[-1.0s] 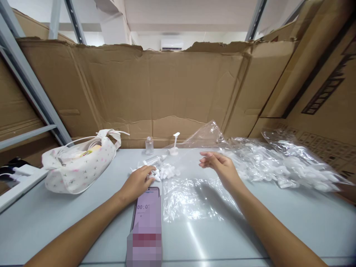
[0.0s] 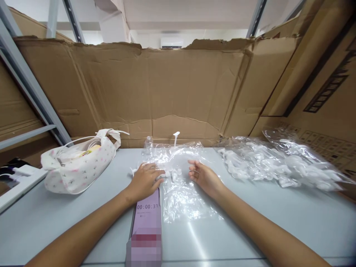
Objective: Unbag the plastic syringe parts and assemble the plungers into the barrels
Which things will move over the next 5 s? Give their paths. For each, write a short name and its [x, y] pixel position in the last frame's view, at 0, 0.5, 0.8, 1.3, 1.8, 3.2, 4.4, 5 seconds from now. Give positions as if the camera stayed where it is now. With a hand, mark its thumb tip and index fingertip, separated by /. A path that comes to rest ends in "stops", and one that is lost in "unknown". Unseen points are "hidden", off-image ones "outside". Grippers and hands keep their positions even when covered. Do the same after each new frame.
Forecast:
clear plastic bag: [177, 159] [174, 157] [179, 154] [178, 167] [181, 201] [183, 197] [168, 156] [171, 147]
left hand: [162, 179]/[165, 175] [164, 173]/[168, 173] [163, 172]/[167, 172] [153, 156]/[161, 156] [171, 187]/[172, 162] [167, 180]/[171, 168] [161, 169]/[166, 166] [168, 190]/[176, 170]
right hand: [195, 161]/[190, 162] [198, 158]/[191, 160] [205, 154]/[197, 156] [202, 158]/[198, 165] [187, 174]/[188, 156] [190, 174]/[181, 162] [187, 180]/[176, 174] [193, 176]/[182, 167]

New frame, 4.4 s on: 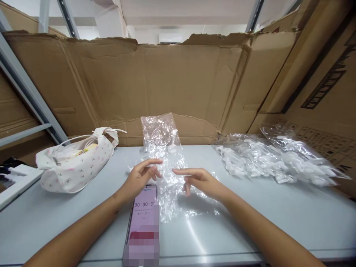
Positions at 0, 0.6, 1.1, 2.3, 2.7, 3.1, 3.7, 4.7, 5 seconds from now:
clear plastic bag: [165, 154] [168, 145] [166, 165] [189, 170] [195, 165] [203, 167] [196, 189] [189, 198] [188, 199]
left hand: [157, 167]/[163, 164] [165, 187]/[173, 167] [170, 187]/[172, 170] [162, 183]/[168, 173] [161, 176]/[164, 166] [162, 172]/[173, 168] [168, 188]/[165, 164] [167, 196]/[167, 196] [166, 203]/[165, 205]
right hand: [184, 178]/[173, 172] [190, 174]/[179, 165] [186, 168]/[183, 169] [212, 147]/[212, 140] [230, 140]/[239, 130] [240, 157]/[260, 152] [233, 181]/[236, 176] [220, 201]/[217, 195] [219, 202]/[215, 189]

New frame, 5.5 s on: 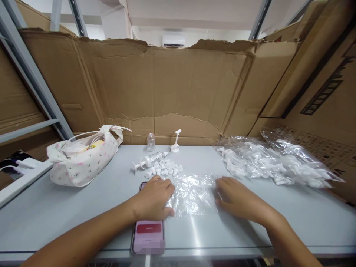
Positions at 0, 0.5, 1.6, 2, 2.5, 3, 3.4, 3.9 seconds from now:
clear syringe barrel: [155, 158] [155, 158] [169, 160] [170, 159] [178, 160] [176, 166] [178, 162] [179, 161]
white syringe plunger with collar: [140, 165] [140, 165] [160, 158] [170, 155] [197, 144] [203, 161] stops
white syringe nozzle tip: [166, 154] [166, 154] hidden hidden [161, 174] [160, 169] [159, 164] [159, 162]
left hand: [174, 213]/[171, 200] [173, 191]/[169, 187] [164, 173]/[174, 174] [162, 169]/[167, 164] [169, 175]/[166, 167] [161, 165]/[159, 178] [166, 167]/[163, 164] [165, 164]/[162, 160]
right hand: [220, 198]/[219, 195] [190, 173]/[185, 167] [178, 167]/[174, 156] [177, 169]/[180, 156] [186, 160]/[182, 152] [188, 165]/[183, 160] [188, 162]/[184, 155] [187, 164]/[184, 155]

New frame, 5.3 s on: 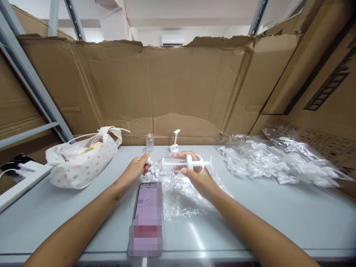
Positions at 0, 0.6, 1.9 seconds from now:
clear syringe barrel: [172, 165] [180, 159] [158, 153]
white syringe plunger with collar: [197, 164] [203, 158] [195, 144]
left hand: [150, 152]/[145, 170] [147, 167]/[154, 160] [158, 158]/[153, 148]
right hand: [180, 169]/[179, 157] [185, 161]/[185, 152] [198, 143]/[194, 147]

